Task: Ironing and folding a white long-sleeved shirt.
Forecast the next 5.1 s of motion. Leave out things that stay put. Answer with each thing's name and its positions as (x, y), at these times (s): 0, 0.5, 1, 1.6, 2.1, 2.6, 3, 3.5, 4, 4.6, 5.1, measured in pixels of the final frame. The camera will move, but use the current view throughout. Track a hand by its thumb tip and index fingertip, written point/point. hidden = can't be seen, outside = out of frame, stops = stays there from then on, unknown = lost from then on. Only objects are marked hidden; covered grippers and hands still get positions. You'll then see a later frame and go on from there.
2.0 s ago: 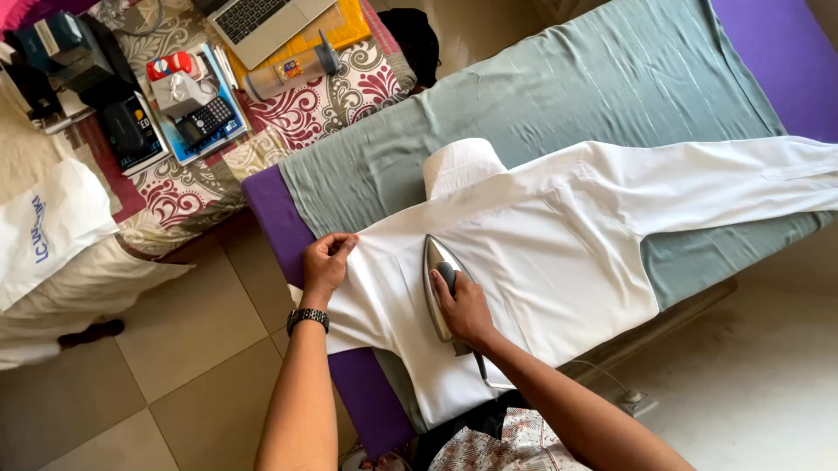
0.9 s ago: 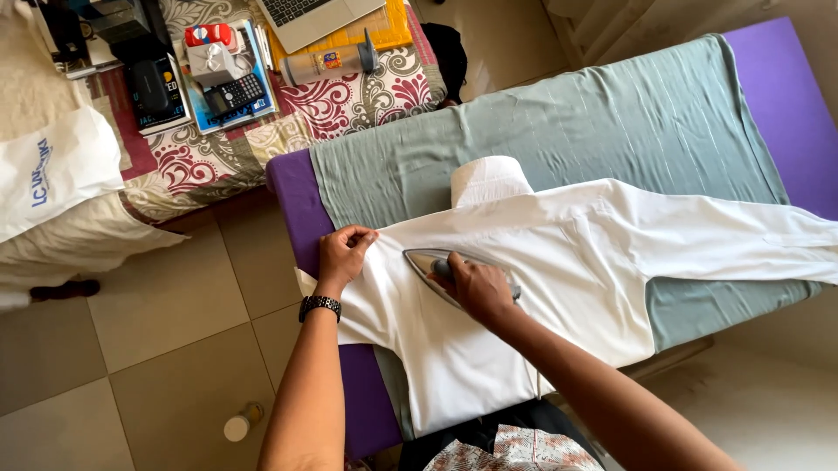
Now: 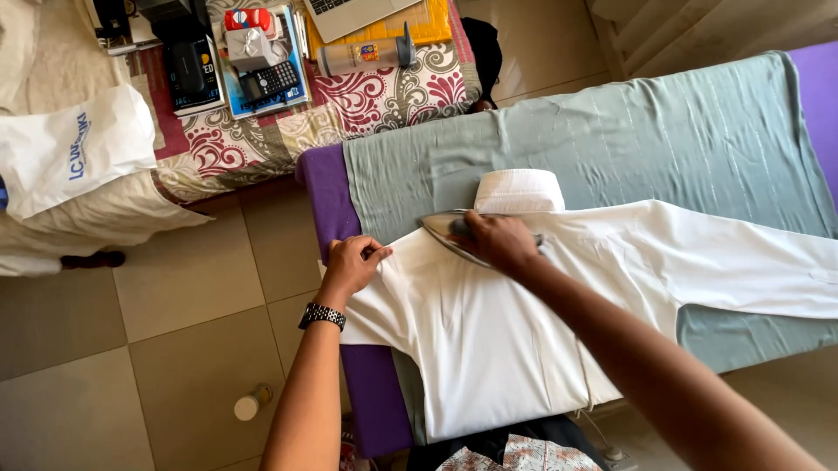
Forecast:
steam iron: (474, 237) (477, 247) (467, 248) (511, 258) (595, 337) (591, 337) (587, 255) (587, 309) (572, 281) (582, 275) (599, 329)
white long-sleeved shirt: (511, 311) (504, 311) (514, 309) (520, 299) (525, 299) (540, 286) (550, 281) (528, 291) (520, 295) (518, 296) (510, 297)
left hand: (392, 249)/(379, 258) (386, 249)/(376, 258) (382, 250)/(377, 252) (381, 248)/(377, 250) (425, 219)/(409, 213) (586, 192)/(580, 184) (618, 167)/(617, 159) (449, 212)/(431, 216) (442, 214)/(424, 222) (443, 212)/(423, 218) (426, 234)/(407, 229)
right hand: (454, 241)/(473, 224) (464, 232)/(488, 235) (451, 235)/(475, 232) (497, 245)/(518, 242) (585, 332)/(607, 327) (577, 338)/(596, 337) (577, 248)/(592, 252) (569, 307)/(586, 306) (562, 270)/(574, 293) (582, 257)/(585, 277) (602, 304)/(595, 333)

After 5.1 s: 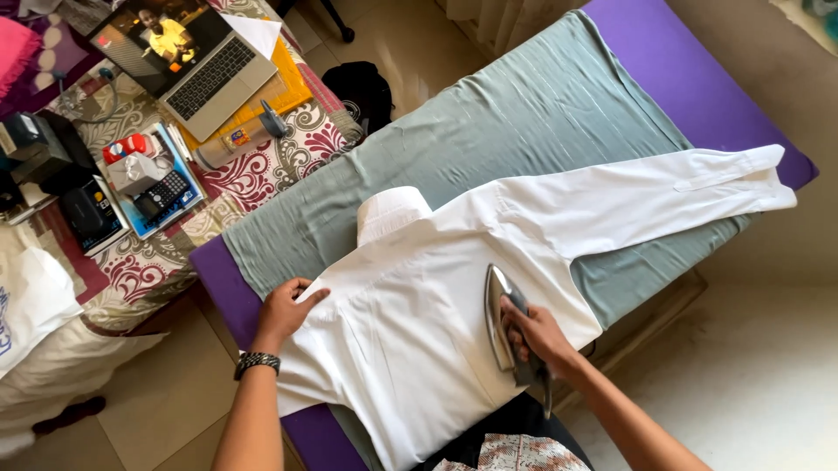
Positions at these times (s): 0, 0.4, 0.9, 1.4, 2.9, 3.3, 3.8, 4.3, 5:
steam iron: (511, 324) (408, 326) (377, 352) (340, 364) (493, 364) (500, 304) (625, 334) (738, 254) (721, 246)
left hand: (328, 291)/(314, 291) (296, 295)/(297, 297) (288, 299)/(291, 300) (290, 308)/(288, 313) (354, 323)/(328, 308) (424, 345)/(388, 318) (424, 337)/(400, 312) (442, 288)/(423, 268) (337, 301)/(298, 277)
right hand: (505, 301)/(511, 329) (392, 312)/(399, 338) (371, 338)/(380, 363) (325, 357)/(342, 377) (488, 348)/(493, 372) (494, 280)/(504, 297) (616, 331)/(617, 340) (716, 283)/(731, 283) (651, 328)/(661, 313)

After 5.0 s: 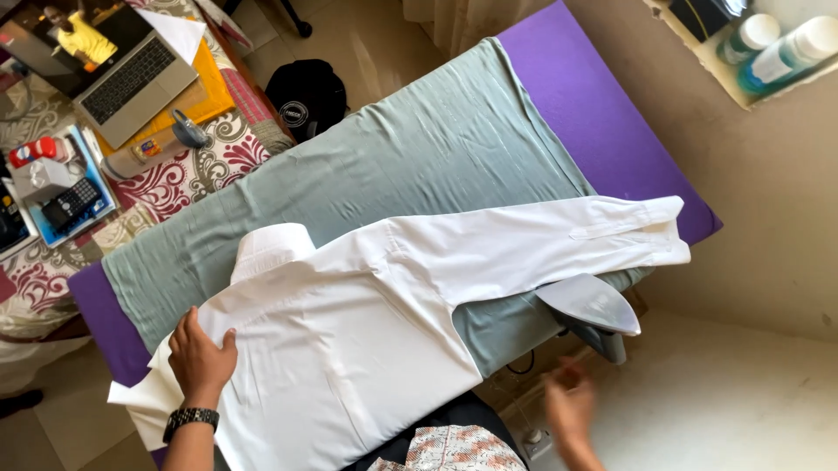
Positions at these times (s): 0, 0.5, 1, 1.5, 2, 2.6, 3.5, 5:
white long-sleeved shirt: (323, 348) (345, 354) (295, 337) (286, 334) (291, 335) (283, 339) (286, 339) (277, 327)
left hand: (233, 332)/(191, 308) (209, 346)/(192, 337) (86, 332)/(82, 333) (155, 355)/(121, 345) (401, 401)/(396, 401) (473, 395)/(459, 396) (475, 377)/(467, 394) (314, 168)/(314, 169)
right hand: (547, 376)/(560, 361) (380, 247)/(379, 222) (338, 186)/(349, 180) (428, 108)/(426, 99) (543, 204)/(557, 188) (573, 154)/(580, 148) (610, 109)/(612, 111) unknown

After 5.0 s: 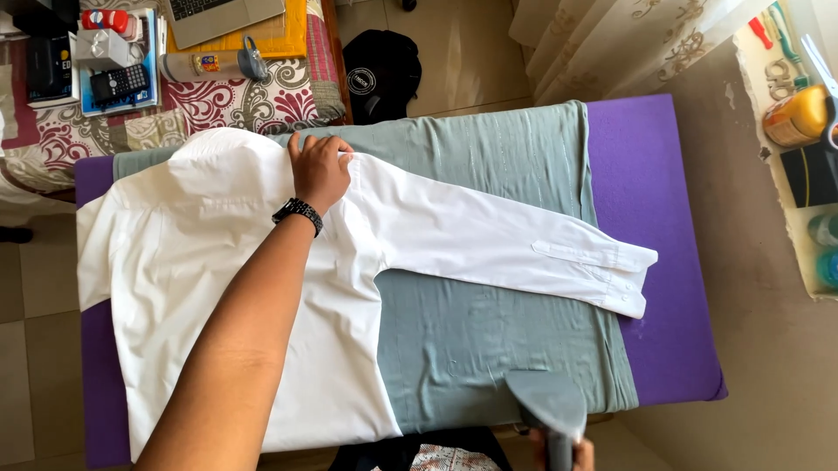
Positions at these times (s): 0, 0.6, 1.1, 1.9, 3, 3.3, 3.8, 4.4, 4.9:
steam iron: hidden (443, 252) (411, 210) (482, 220) (448, 225) (498, 226) (448, 207) (548, 244) (479, 221)
white long-sleeved shirt: (249, 294) (251, 303) (252, 305) (251, 297) (263, 279) (268, 280) (262, 276) (276, 272) (271, 273)

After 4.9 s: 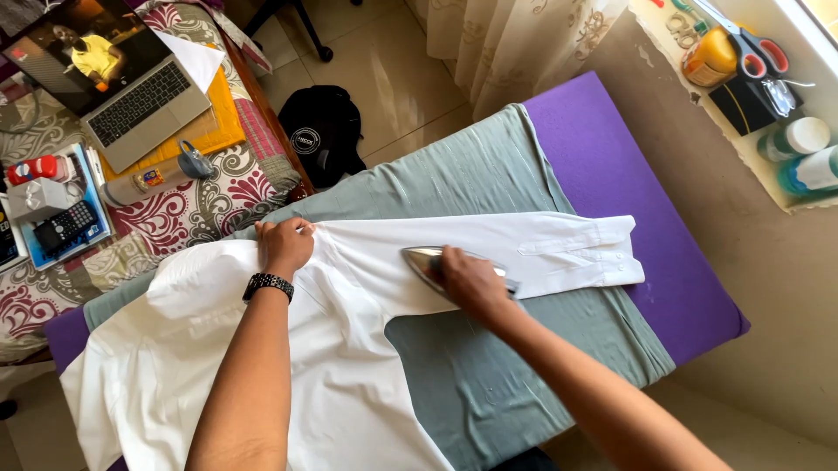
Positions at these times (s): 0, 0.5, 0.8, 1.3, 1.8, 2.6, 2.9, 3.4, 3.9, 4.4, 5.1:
steam iron: (452, 272) (482, 252) (443, 280) (555, 296) (646, 355) (645, 413) stops
white long-sleeved shirt: (268, 373) (261, 372) (268, 370) (259, 402) (259, 402) (259, 402) (285, 441) (285, 447) outside (279, 459) (268, 465)
left hand: (312, 226)/(311, 231) (311, 227)/(311, 232) (314, 227)/(313, 230) (329, 244)/(307, 229) (463, 445)/(437, 409) outside outside outside outside outside outside
right hand: (431, 270)/(453, 258) (467, 231)/(492, 236) (424, 275)/(441, 261) (552, 264)/(576, 274) (637, 375)/(652, 366) (458, 457)/(468, 437) outside/(449, 464) outside outside outside (627, 407)/(677, 406)

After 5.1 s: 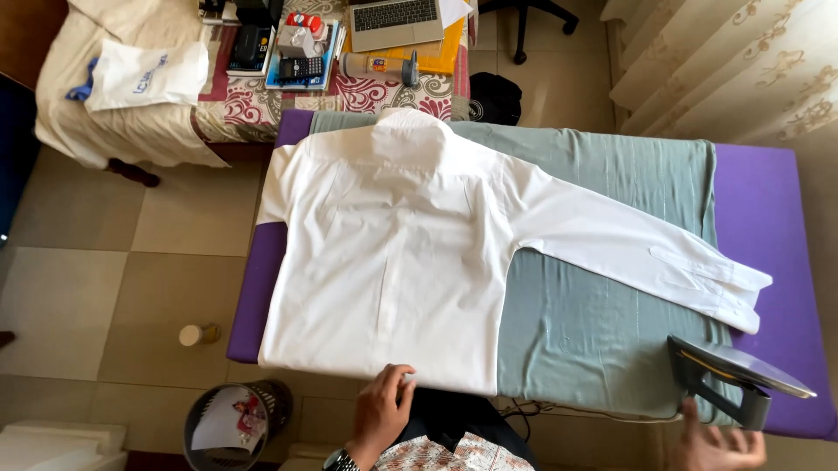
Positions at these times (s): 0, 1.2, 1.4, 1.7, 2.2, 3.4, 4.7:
steam iron: (733, 378) (465, 277) (479, 226) (463, 249) (469, 215) (359, 174) (318, 153)
white long-sleeved shirt: (393, 255) (422, 228) (422, 230) (425, 227) (426, 212) (414, 238) (416, 238)
left hand: (411, 381)/(408, 372) (506, 145)/(507, 129) (515, 139)/(515, 130) (518, 140)/(519, 131) (439, 89)/(439, 67) (320, 107)/(318, 115) (315, 112)/(313, 119)
right hand: (690, 403)/(745, 426) (455, 268)/(468, 284) (471, 211)/(482, 229) (454, 231)/(468, 249) (462, 204)/(476, 217) (345, 165)/(351, 185) (303, 141)/(315, 168)

